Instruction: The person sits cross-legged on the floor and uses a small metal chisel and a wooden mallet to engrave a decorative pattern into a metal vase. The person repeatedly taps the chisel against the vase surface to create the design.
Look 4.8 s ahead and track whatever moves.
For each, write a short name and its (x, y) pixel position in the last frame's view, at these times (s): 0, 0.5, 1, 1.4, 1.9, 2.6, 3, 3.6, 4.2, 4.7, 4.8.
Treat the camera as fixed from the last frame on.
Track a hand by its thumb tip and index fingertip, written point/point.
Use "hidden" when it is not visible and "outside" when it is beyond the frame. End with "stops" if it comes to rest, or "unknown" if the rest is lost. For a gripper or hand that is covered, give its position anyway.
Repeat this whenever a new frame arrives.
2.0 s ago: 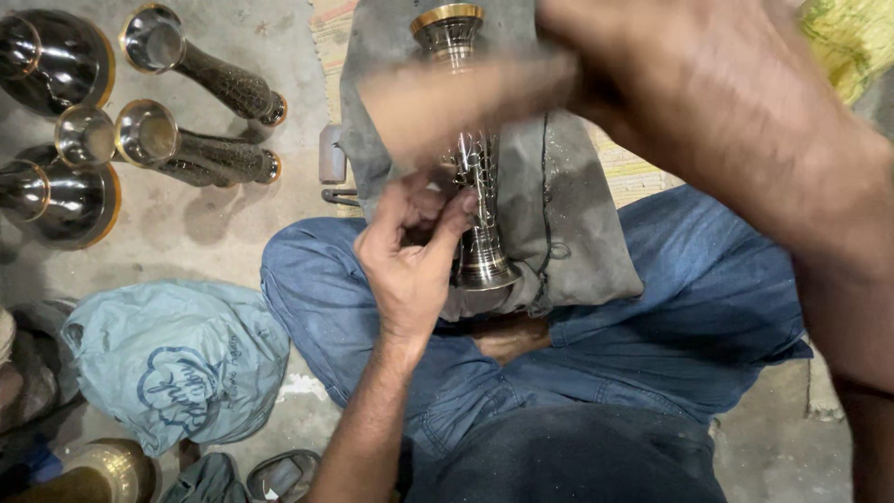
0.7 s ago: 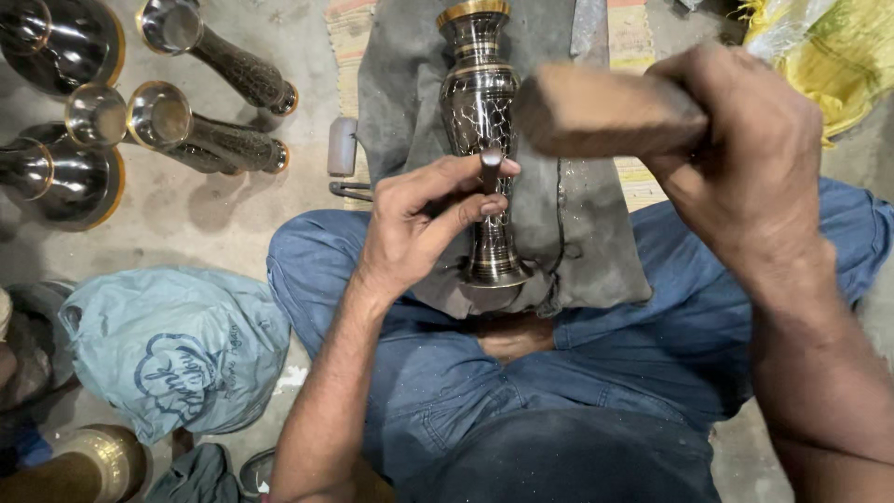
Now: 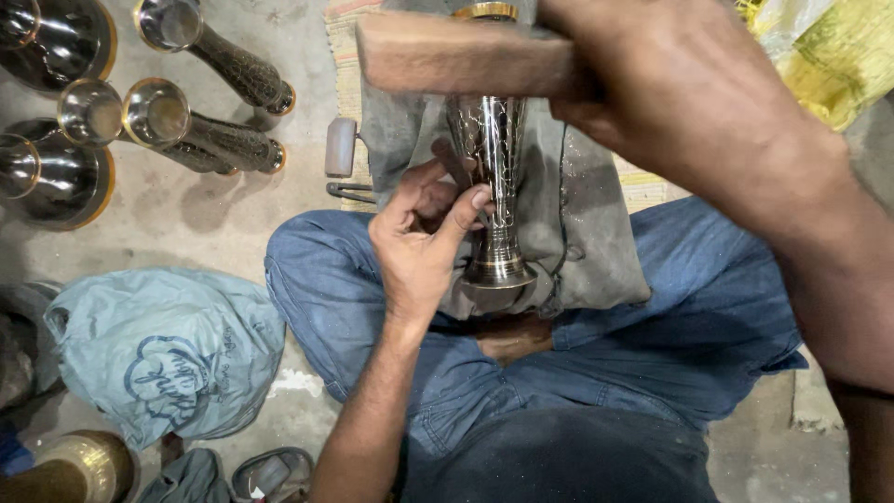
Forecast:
wooden mallet stick: (538, 64) (537, 53) (660, 119) (723, 136) (653, 70) (580, 77) (551, 124) (540, 159) (591, 221) (621, 166) (585, 207)
small metal chisel: (458, 170) (445, 160) (560, 163) (575, 177) (501, 160) (474, 169) hidden hidden hidden hidden hidden
engraved black metal vase with gold rim: (492, 142) (488, 146) (518, 134) stops
left hand: (479, 194)/(457, 160) (471, 183)/(451, 145) (548, 192)/(554, 143) (558, 206)/(570, 159) (514, 184)/(501, 142) (490, 187)/(468, 165) (473, 207)/(464, 206) (469, 228)/(448, 222) (473, 267)/(462, 245) (489, 250)/(483, 250) (492, 253)/(490, 257)
right hand: (546, 98)/(561, 47) (490, 105)/outside (650, 135)/(681, 95) (680, 155)/(695, 142) (646, 100)/(686, 56) (629, 57)/(618, 24) (576, 83)/(575, 52) (627, 121)/(639, 101) (614, 155)/(626, 133) (613, 157)/(629, 144) (596, 173)/(613, 142)

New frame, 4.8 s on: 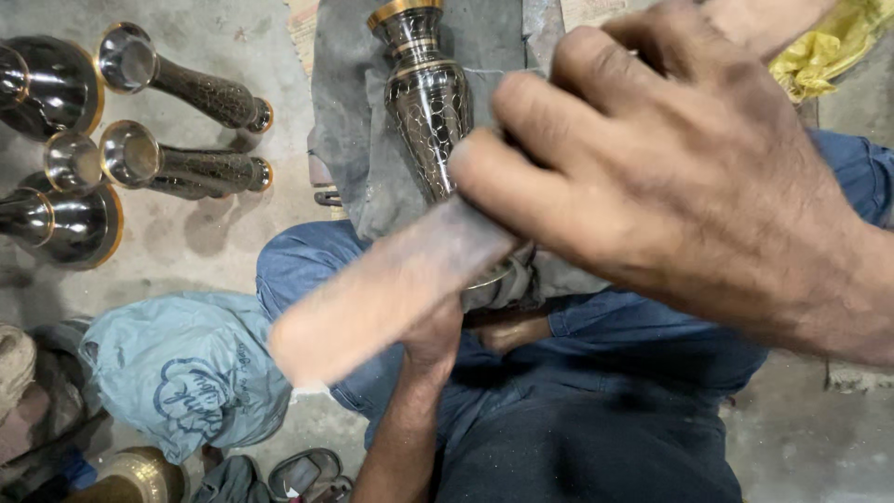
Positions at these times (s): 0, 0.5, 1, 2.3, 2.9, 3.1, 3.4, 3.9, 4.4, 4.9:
wooden mallet stick: (503, 210) (611, 122) (633, 138) (439, 81) (405, 175) (422, 179) (588, 91) (643, 153) (653, 136) (507, 40)
small metal chisel: hidden (405, 195) (494, 173) (400, 198) (400, 195) (400, 194) (400, 192) (480, 186) (484, 196) (407, 178)
left hand: (454, 254)/(451, 259) (431, 204)/(406, 164) (483, 206)/(491, 154) (421, 201)/(396, 191) (429, 228)/(402, 228) (433, 231)/(399, 226) (424, 210)/(402, 178) (467, 216)/(480, 165) (466, 224)/(479, 176) (430, 202)/(421, 174)
right hand: (510, 171)/(519, 136) (592, 114)/(611, 77) (619, 138)/(641, 110) (482, 63)/(439, 26) (484, 107)/(419, 76) (482, 127)/(436, 81) (579, 111)/(579, 62) (604, 135)/(631, 116) (632, 120)/(632, 102) (519, 76)/(523, 26)

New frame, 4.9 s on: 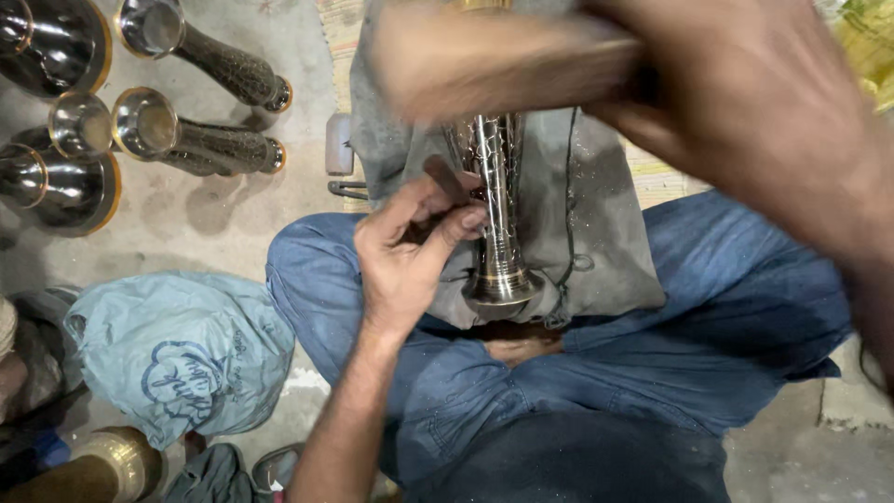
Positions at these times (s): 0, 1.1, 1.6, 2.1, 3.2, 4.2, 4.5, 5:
wooden mallet stick: (587, 59) (449, 98) (516, 21) (526, 29) (599, 68) (536, 44) (530, 113) (614, 77)
small metal chisel: (453, 187) (434, 208) (402, 216) (403, 215) (460, 187) (457, 181) (453, 207) (477, 174)
left hand: (473, 215)/(468, 184) (453, 212)/(429, 207) (422, 211)/(402, 203) (425, 209)/(405, 199) (482, 191)/(464, 152) (476, 198)/(452, 164) (473, 207)/(438, 193) (501, 195)/(470, 176)
right hand: (591, 97)/(608, 46) (492, 37)/(454, 10) (478, 118)/outside (475, 124)/outside (612, 92)/(628, 4) (614, 18)/outside (545, 73)/(540, 25) (620, 80)/(648, 28)

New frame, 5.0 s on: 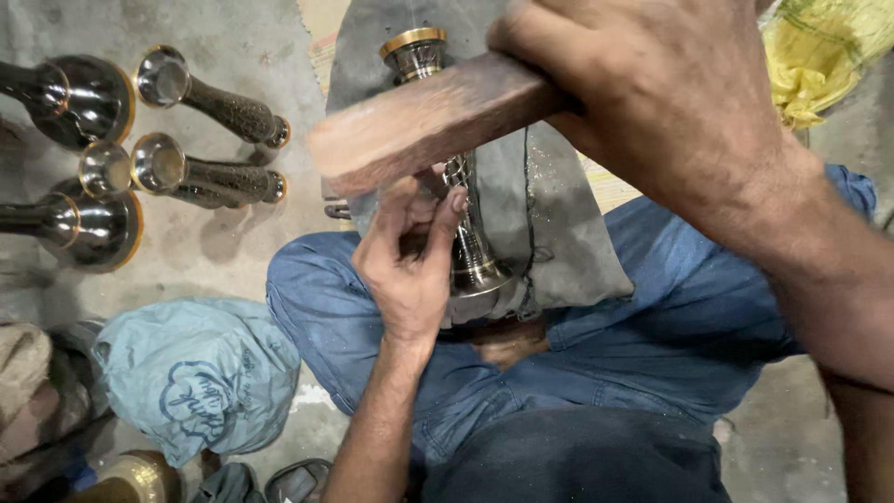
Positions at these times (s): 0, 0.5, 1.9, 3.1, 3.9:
wooden mallet stick: (517, 91) (568, 72) (518, 90) (502, 183) (521, 195)
small metal chisel: (433, 184) (458, 168) (436, 185) hidden (405, 170)
left hand: (457, 201)/(427, 186) (470, 200)/(448, 171) (452, 209)/(425, 175) (430, 246)/(387, 243) (446, 205)/(418, 178)
right hand: (526, 93)/(530, 50) (574, 120)/(586, 79) (544, 112)/(551, 64) (543, 158)/(528, 134) (525, 190)/(515, 161)

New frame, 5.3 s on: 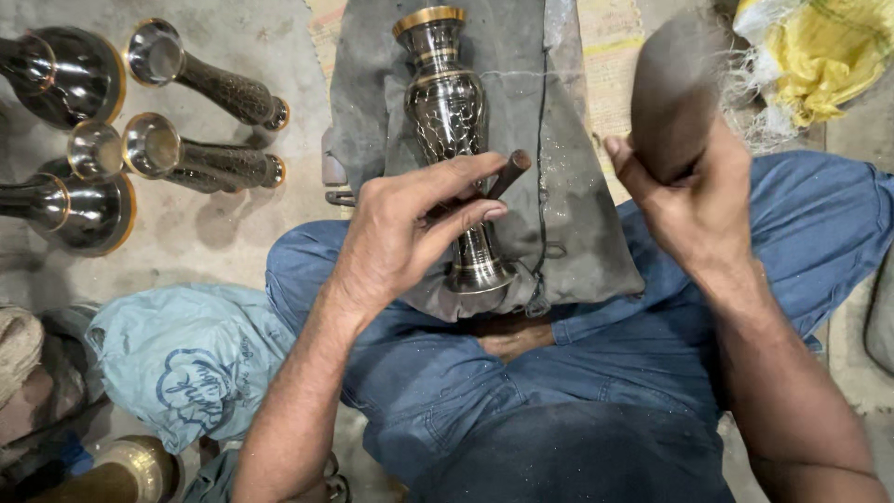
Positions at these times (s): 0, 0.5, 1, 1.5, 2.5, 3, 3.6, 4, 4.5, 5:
wooden mallet stick: (675, 112) (627, 152) (536, 79) (592, 61) (652, 201) (635, 256) (663, 193) (566, 111) (529, 74) (599, 97)
small metal chisel: (504, 179) (437, 174) (432, 180) (467, 154) (539, 203) (538, 251) (432, 182) (429, 201) (432, 188) (474, 160)
left hand: (495, 214)/(493, 158) (458, 195)/(433, 160) (456, 197)/(414, 177) (478, 186)/(451, 159) (515, 226)/(541, 182) (483, 245)/(535, 229) (459, 199)/(441, 169) (446, 204)/(415, 188) (457, 201)/(428, 197) (480, 189)/(455, 149)
right hand: (610, 150)/(637, 145) (604, 154)/(621, 130) (561, 71)/(583, 37) (592, 85)/(623, 36) (624, 156)/(650, 160) (630, 167)/(655, 182) (636, 151)/(669, 141) (574, 100)/(587, 63) (549, 73)/(573, 47) (617, 106)/(624, 55)

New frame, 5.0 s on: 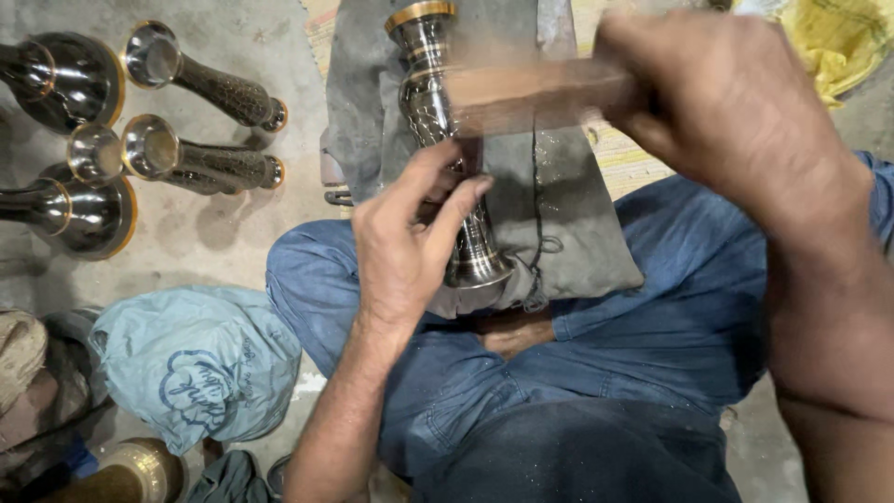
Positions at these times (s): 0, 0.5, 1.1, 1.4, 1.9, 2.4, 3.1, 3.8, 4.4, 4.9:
wooden mallet stick: (594, 91) (650, 111) (658, 205) (673, 196) (632, 142) (523, 97) (542, 89) (605, 141) (646, 167) (524, 302)
small metal chisel: (471, 156) (516, 157) (534, 209) (533, 226) (433, 188) (427, 203) (453, 183) (512, 159) (546, 194) (292, 148)
left hand: (477, 186)/(452, 145) (511, 189)/(505, 142) (513, 230)/(534, 192) (502, 241)/(529, 211) (458, 203)/(430, 173) (451, 207)/(418, 196) (470, 204)/(440, 191) (514, 189)/(506, 148) (521, 227)/(538, 194) (307, 138)/(290, 123)
right hand: (612, 100)/(618, 48) (612, 145)/(632, 135) (622, 148)/(647, 150) (613, 154)/(645, 155) (601, 138)/(634, 115) (554, 67)/(572, 55) (563, 97)/(572, 48) (609, 155)/(621, 134) (605, 159)/(631, 158) (525, 301)/(503, 266)

